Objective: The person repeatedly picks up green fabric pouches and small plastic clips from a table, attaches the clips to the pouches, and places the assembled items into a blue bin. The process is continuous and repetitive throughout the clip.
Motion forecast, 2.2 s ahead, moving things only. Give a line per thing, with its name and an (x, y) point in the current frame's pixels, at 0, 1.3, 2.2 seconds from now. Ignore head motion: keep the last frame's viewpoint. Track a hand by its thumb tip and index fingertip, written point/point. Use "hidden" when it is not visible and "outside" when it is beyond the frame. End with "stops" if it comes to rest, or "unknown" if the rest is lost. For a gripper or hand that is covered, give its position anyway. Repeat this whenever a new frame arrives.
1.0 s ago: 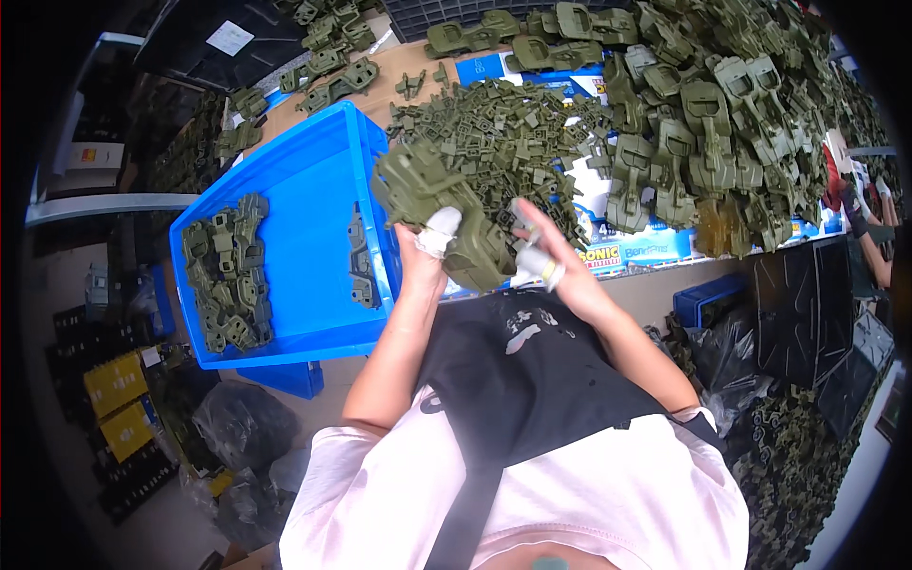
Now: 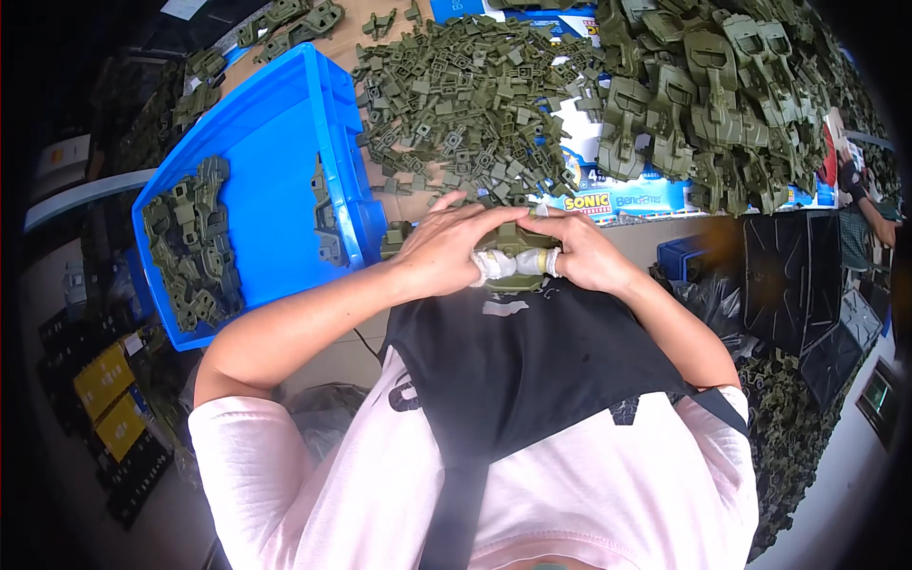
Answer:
olive green plastic toy vehicle body: (484, 249) (547, 173) (792, 198)
left hand: (493, 268)/(522, 208) (521, 228)/(454, 91) (726, 231)/(794, 117)
right hand: (531, 263)/(516, 219) (576, 169)/(603, 83) (796, 246)/(815, 192)

